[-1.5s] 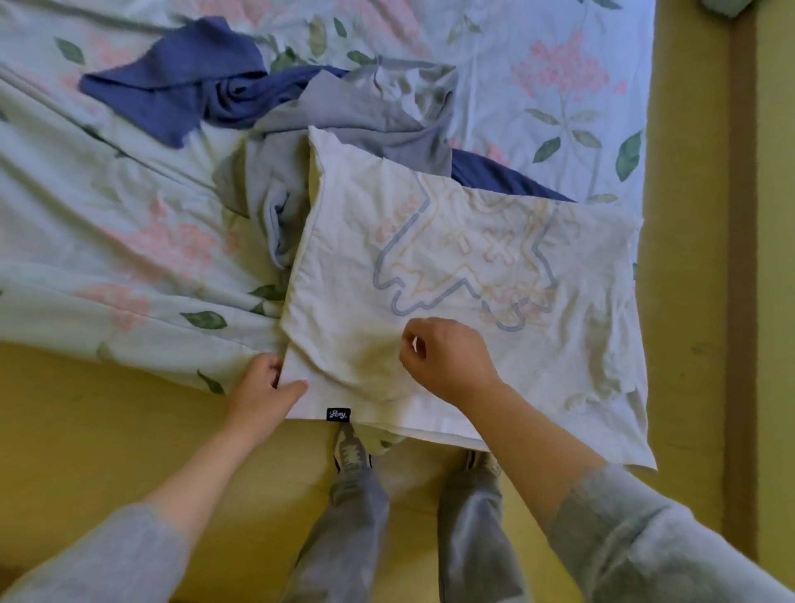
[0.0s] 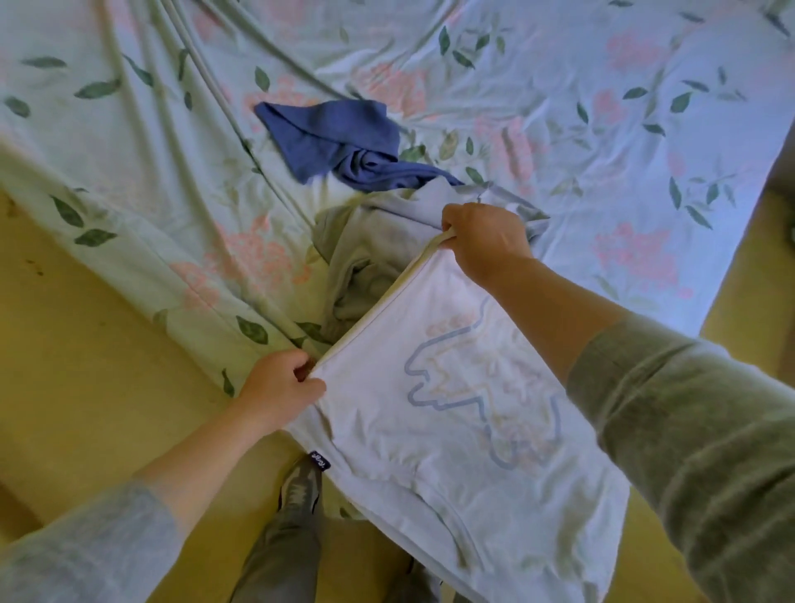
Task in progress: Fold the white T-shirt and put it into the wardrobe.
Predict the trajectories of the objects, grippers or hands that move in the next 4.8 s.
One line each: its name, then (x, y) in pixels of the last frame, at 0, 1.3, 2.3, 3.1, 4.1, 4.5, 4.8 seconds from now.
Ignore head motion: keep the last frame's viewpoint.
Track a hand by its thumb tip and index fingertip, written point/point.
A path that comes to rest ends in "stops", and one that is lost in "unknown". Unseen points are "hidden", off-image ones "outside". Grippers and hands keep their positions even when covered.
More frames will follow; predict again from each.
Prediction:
white printed T-shirt: (466, 410) (539, 487) (558, 489) (546, 489) outside (551, 481) (544, 488)
left hand: (321, 382)/(314, 380) (591, 556)/(591, 560) (541, 498)/(537, 470) (494, 442)/(474, 434) (754, 281)/(727, 277) (464, 505)/(456, 514) (497, 447)/(466, 457)
right hand: (456, 229)/(454, 229) (665, 473)/(663, 467) (625, 501)/(622, 525) (620, 519)/(615, 538) outside (595, 570)/(597, 570) (616, 528)/(599, 545)

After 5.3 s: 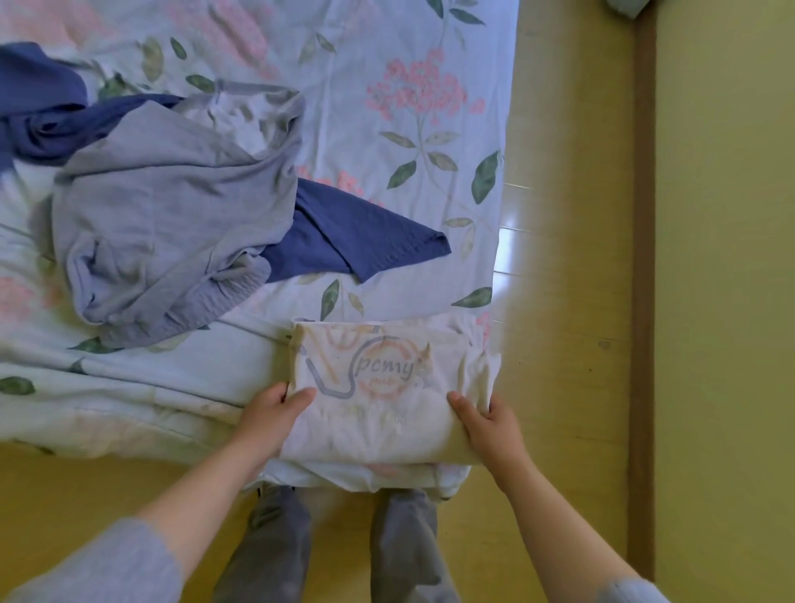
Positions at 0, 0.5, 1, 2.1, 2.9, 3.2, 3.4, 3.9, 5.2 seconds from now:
white printed T-shirt: (390, 392) (387, 381) (389, 380) (384, 380) (388, 282) outside hidden hidden hidden
left hand: (311, 386)/(312, 401) (302, 352)/(298, 377) (306, 346)/(290, 345) (323, 356)/(299, 368) (265, 215)/(275, 216) unknown
right hand: (450, 390)/(456, 389) (468, 340)/(465, 367) (481, 313)/(492, 320) (476, 363)/(477, 378) (557, 251)/(534, 301) outside unknown

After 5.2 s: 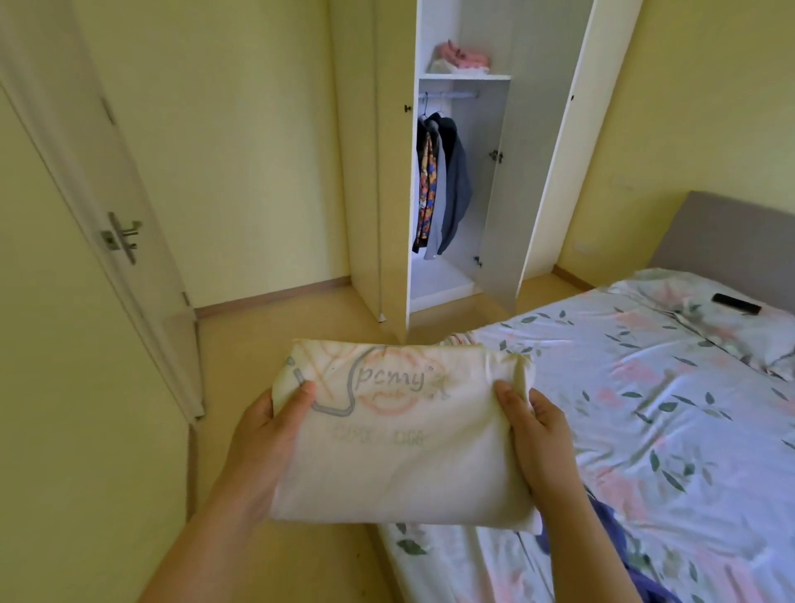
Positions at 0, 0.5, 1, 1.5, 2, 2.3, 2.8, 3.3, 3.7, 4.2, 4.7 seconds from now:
white printed T-shirt: (405, 433) (323, 321) (314, 269) (318, 230) (311, 211) (340, 208) (378, 203) (405, 195) (442, 198) (483, 191) (495, 172)
left hand: (311, 381)/(322, 386) (250, 285)/(263, 292) (264, 238)/(274, 249) (280, 203)/(288, 214) (286, 187)/(292, 196) (318, 182)/(324, 188) (365, 181)/(368, 186) (401, 176)/(403, 181) (438, 176)/(438, 178) (473, 170)/(472, 175) (475, 152)/(474, 160)
right hand: (503, 385)/(492, 408) (393, 285)/(386, 307) (372, 246)/(365, 262) (368, 213)/(363, 227) (354, 201)/(348, 212) (381, 202)/(379, 217) (416, 204)/(406, 211) (432, 195)/(425, 203) (469, 202)/(463, 213) (514, 191)/(509, 202) (531, 167)/(525, 178)

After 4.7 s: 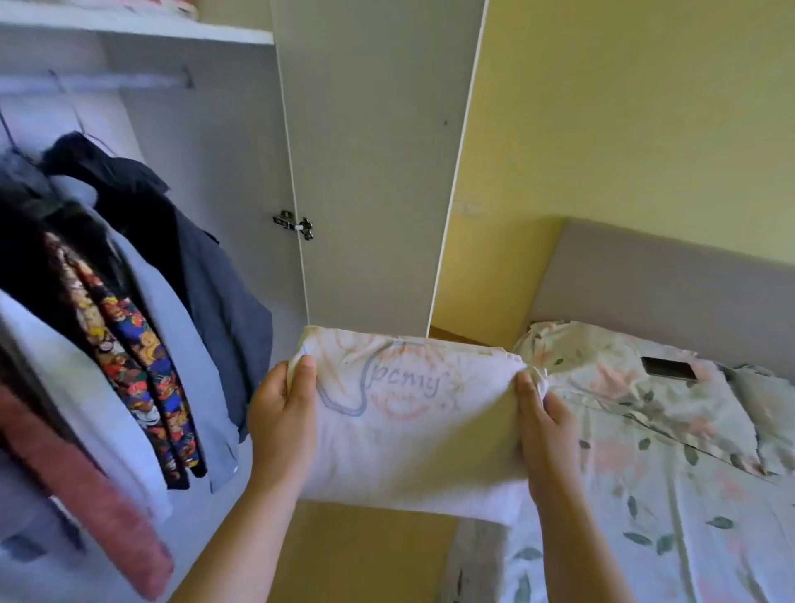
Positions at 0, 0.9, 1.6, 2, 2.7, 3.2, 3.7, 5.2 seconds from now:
white printed T-shirt: (414, 423) (299, 124) (205, 4) (204, 9) outside outside outside outside
left hand: (303, 357)/(312, 385) outside/(206, 2) outside outside outside outside outside outside
right hand: (524, 373)/(511, 407) (385, 143)/(366, 157) (255, 7)/outside outside outside outside outside outside

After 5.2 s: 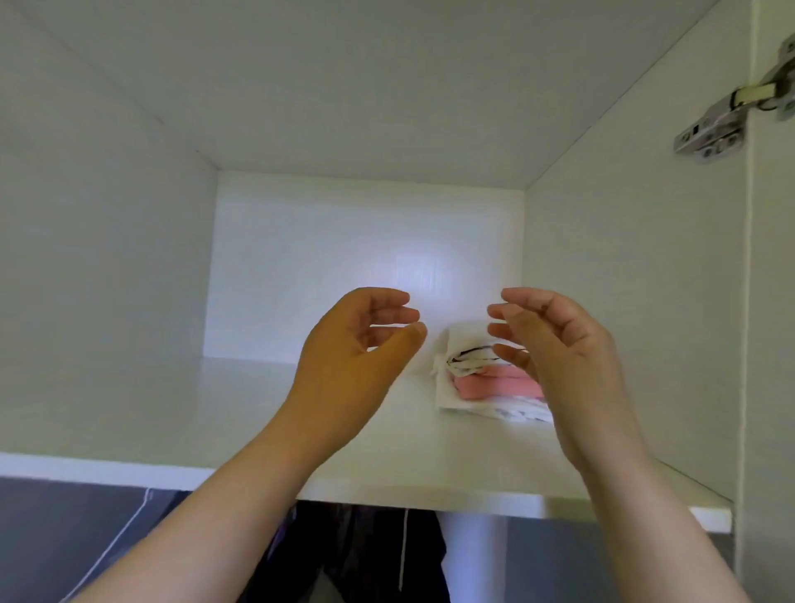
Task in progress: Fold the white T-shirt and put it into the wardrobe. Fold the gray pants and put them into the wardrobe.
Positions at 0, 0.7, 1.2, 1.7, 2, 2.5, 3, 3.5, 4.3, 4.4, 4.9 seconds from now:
right hand: (511, 313)/(504, 296) outside unknown

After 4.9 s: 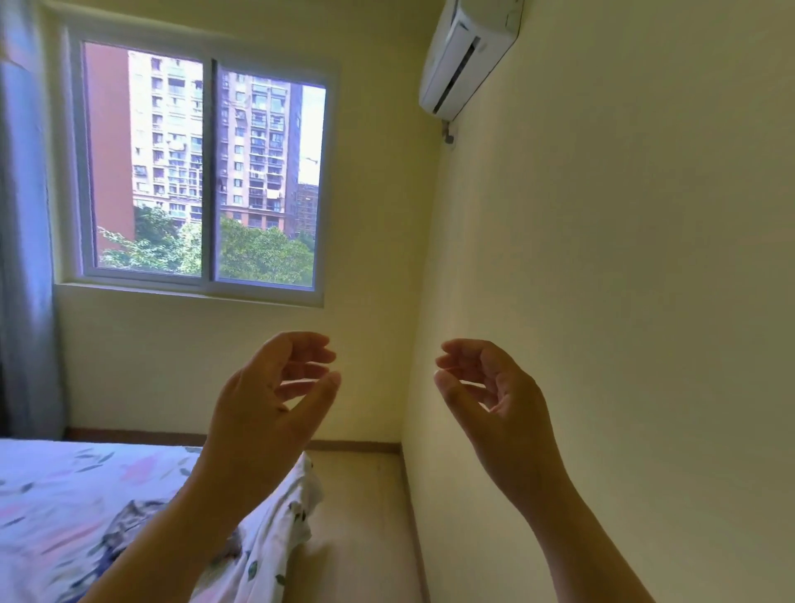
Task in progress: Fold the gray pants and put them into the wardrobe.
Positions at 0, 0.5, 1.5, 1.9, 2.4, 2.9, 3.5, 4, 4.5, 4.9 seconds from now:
gray pants: (137, 525) (137, 525) (137, 525) (137, 525) (137, 525) (137, 525) (183, 516) (190, 486) (197, 414) (210, 379)
left hand: (335, 378)/(333, 346) (280, 350)/(271, 336) (237, 375)/(231, 368) (230, 393)/(226, 390) (230, 436)/(226, 435) (228, 474)/(223, 476) (229, 515)/(224, 518) (233, 502)/(227, 506) (228, 409)/(216, 411) (226, 349)/(206, 348)
right hand: (440, 374)/(442, 352) (338, 347)/(338, 334) (274, 368)/(270, 362) (263, 380)/(258, 379) (256, 417)/(251, 419) (244, 463)/(237, 468) (237, 512)/(212, 517) (213, 474)/(214, 473) (195, 374)/(198, 373) (198, 321)/(199, 322)

